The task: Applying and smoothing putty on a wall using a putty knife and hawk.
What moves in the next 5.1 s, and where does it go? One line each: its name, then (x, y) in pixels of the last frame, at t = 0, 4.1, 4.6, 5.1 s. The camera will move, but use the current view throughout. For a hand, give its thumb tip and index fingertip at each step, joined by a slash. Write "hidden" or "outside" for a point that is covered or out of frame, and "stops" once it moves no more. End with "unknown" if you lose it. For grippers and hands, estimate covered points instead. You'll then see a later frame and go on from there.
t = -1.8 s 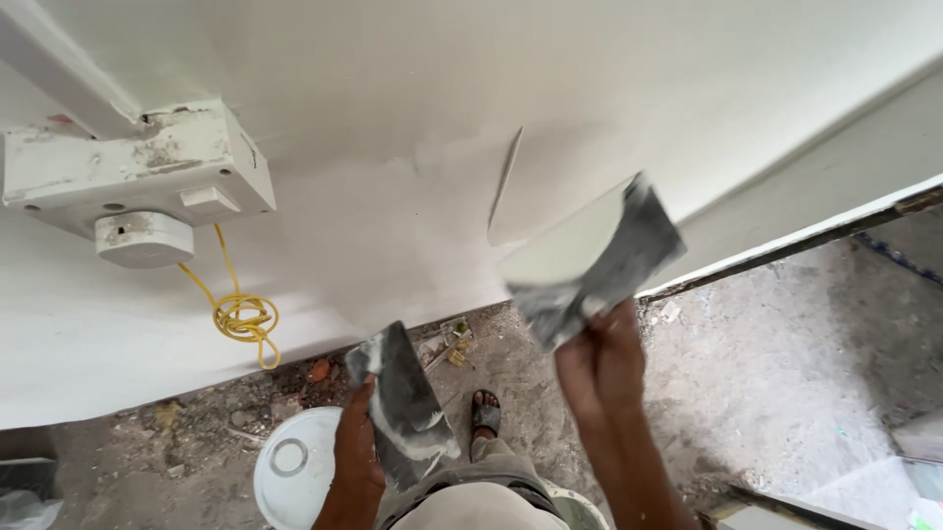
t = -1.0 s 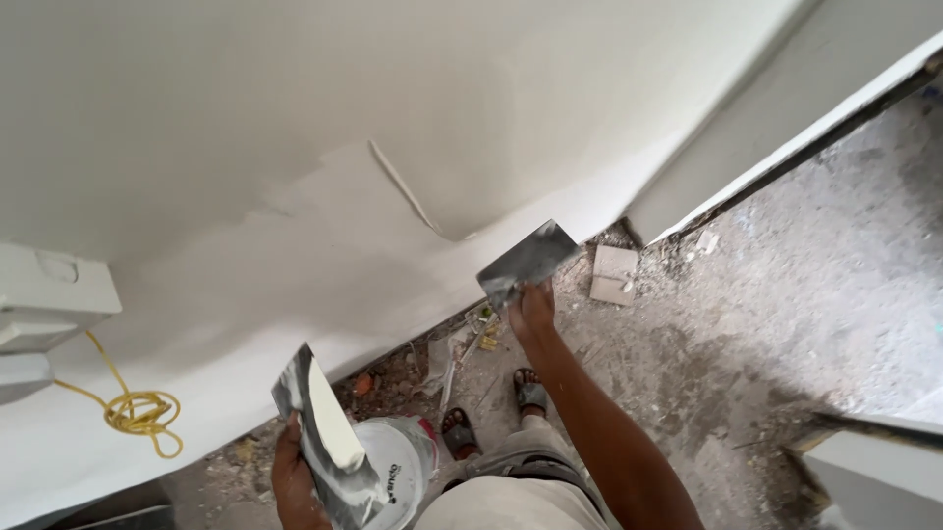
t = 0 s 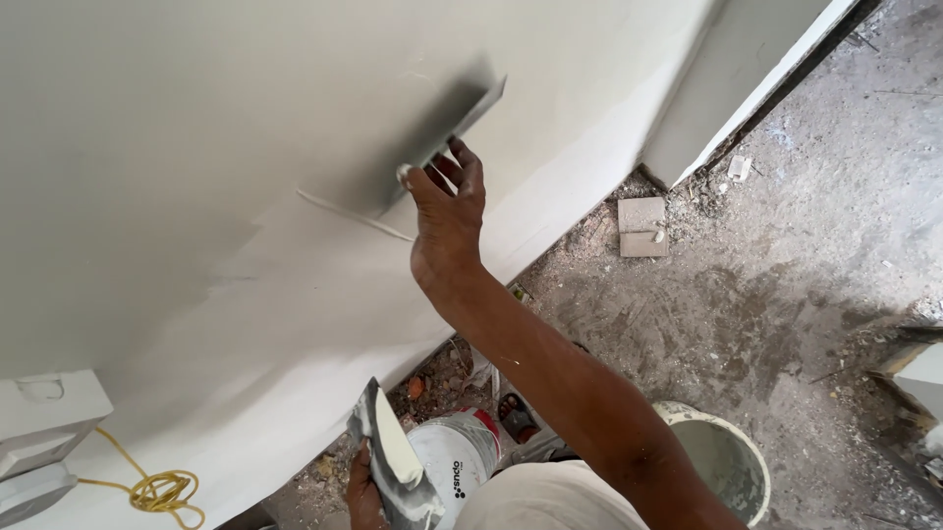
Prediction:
rectangular steel putty blade: (446, 135) (439, 126) (374, 115) (456, 435)
putty-smeared steel blade (hawk): (393, 459) hidden hidden (382, 429)
right hand: (402, 172)/(444, 141) (381, 167)/(420, 145) (344, 237)/(356, 161) (486, 430)/(458, 432)

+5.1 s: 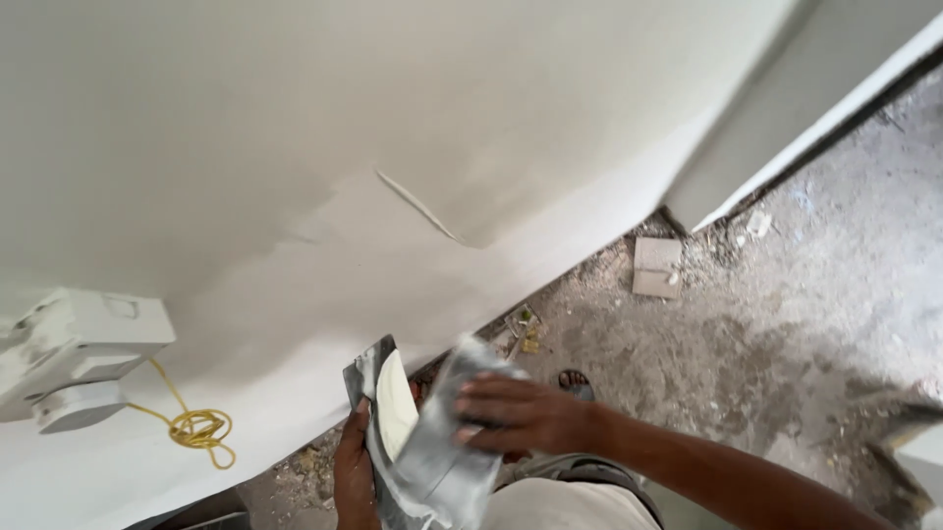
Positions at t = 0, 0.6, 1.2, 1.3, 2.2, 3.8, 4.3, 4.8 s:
rectangular steel putty blade: (460, 434) (510, 329) (517, 258) (514, 253) (461, 171) (518, 285) (489, 227) (427, 176)
putty-smeared steel blade (hawk): (386, 420) (446, 333) (394, 442) (390, 454) (407, 425) (345, 427) (350, 454) hidden
left hand: (314, 495)/(332, 458) (430, 360)/(447, 375) (363, 450)/(369, 435) (356, 463)/(362, 447) (375, 425)/(383, 411) (314, 401)/(332, 373) (312, 495)/(332, 480) unknown
right hand: (488, 434)/(463, 430) (527, 362)/(522, 331) (522, 283)/(520, 271) (516, 274)/(515, 265) (464, 179)/(468, 173) (516, 321)/(516, 293) (470, 239)/(493, 219) (386, 198)/(434, 167)

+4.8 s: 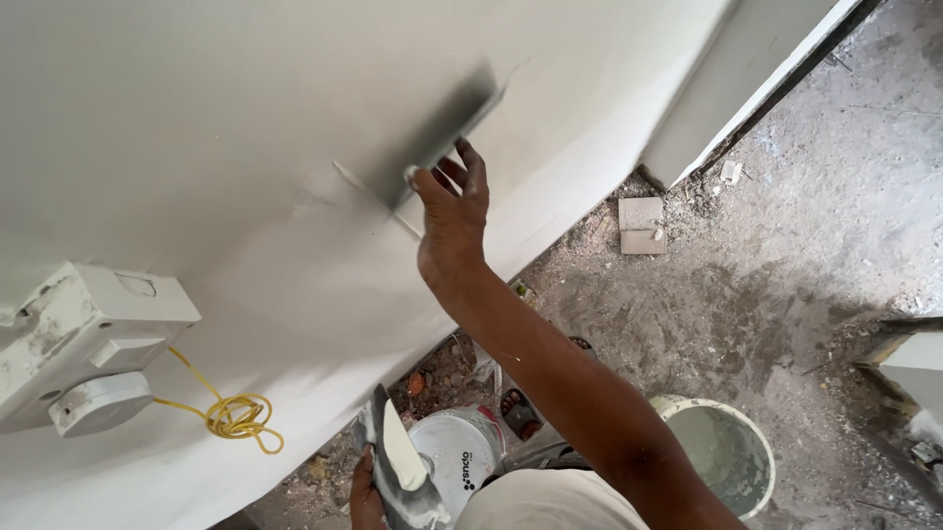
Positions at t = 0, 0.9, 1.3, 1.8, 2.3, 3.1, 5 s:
rectangular steel putty blade: (449, 144) (385, 461) (591, 306) (491, 322) (497, 252) (444, 174) (493, 250)
putty-smeared steel blade (hawk): hidden hidden (425, 395) (425, 357) (398, 456) (417, 435) (342, 461)
right hand: (411, 170)/(453, 137) (420, 442)/(393, 448) (582, 352)/(568, 331) (505, 355)/(502, 325) (497, 277)/(498, 261) (435, 186)/(443, 172) (493, 265)/(498, 262)

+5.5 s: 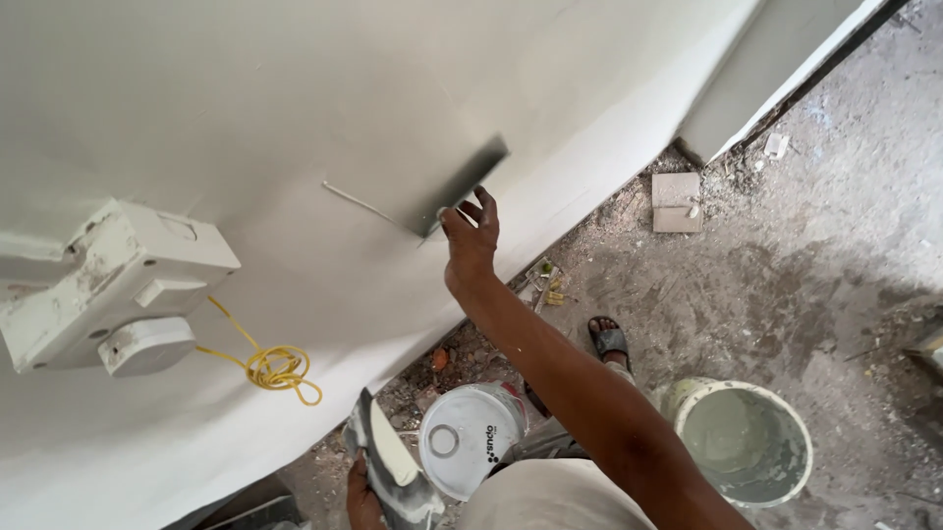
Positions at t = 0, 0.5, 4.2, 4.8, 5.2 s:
rectangular steel putty blade: (466, 191) (419, 119) (599, 317) (566, 298) (565, 460)
putty-smeared steel blade (hawk): (396, 453) (417, 457) (435, 345) (553, 416) (519, 413)
right hand: (438, 209)/(472, 185) (367, 155)/(414, 114) (594, 419)/(591, 399) (588, 330)/(577, 290) (606, 455)/(576, 448)

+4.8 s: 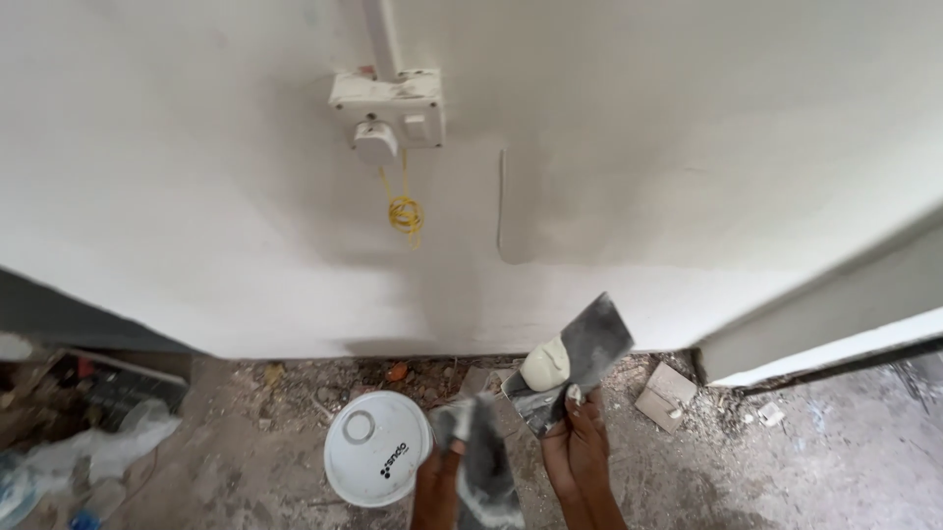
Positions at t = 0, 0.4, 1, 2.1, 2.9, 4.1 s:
rectangular steel putty blade: (570, 364) (487, 478) (520, 435) (550, 321) (553, 279) (615, 106)
putty-smeared steel blade (hawk): (477, 461) (456, 435) (387, 416) (309, 452) (340, 451) (356, 432)
left hand: (464, 451)/(460, 466) (443, 468)/(458, 470) (358, 416)/(372, 396) (281, 444)/(286, 432) (309, 443)/(319, 436) (328, 422)/(340, 418)
right hand: (571, 397)/(581, 365) (520, 497)/(502, 475) (526, 485)/(536, 446) (544, 339)/(548, 336) (541, 284)/(550, 278) (619, 86)/(612, 104)

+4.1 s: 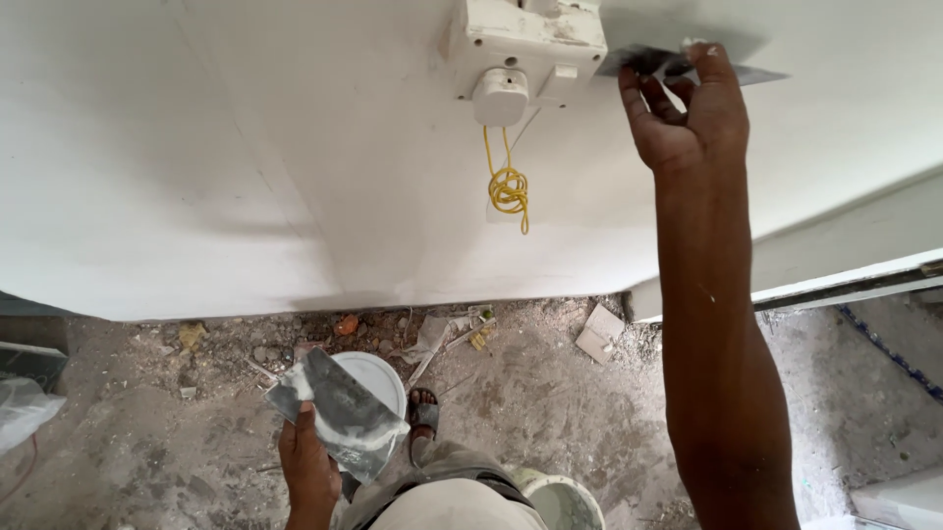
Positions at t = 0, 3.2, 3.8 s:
rectangular steel putty blade: (685, 69) (556, 308) (521, 354)
putty-smeared steel blade (hawk): (337, 414) (356, 418) (358, 369)
left hand: (305, 406)/(317, 400) (334, 416)/(367, 409) (335, 358)/(342, 342)
right hand: (701, 47)/(677, 66) (524, 371)/(530, 352) (511, 389)/(507, 366)

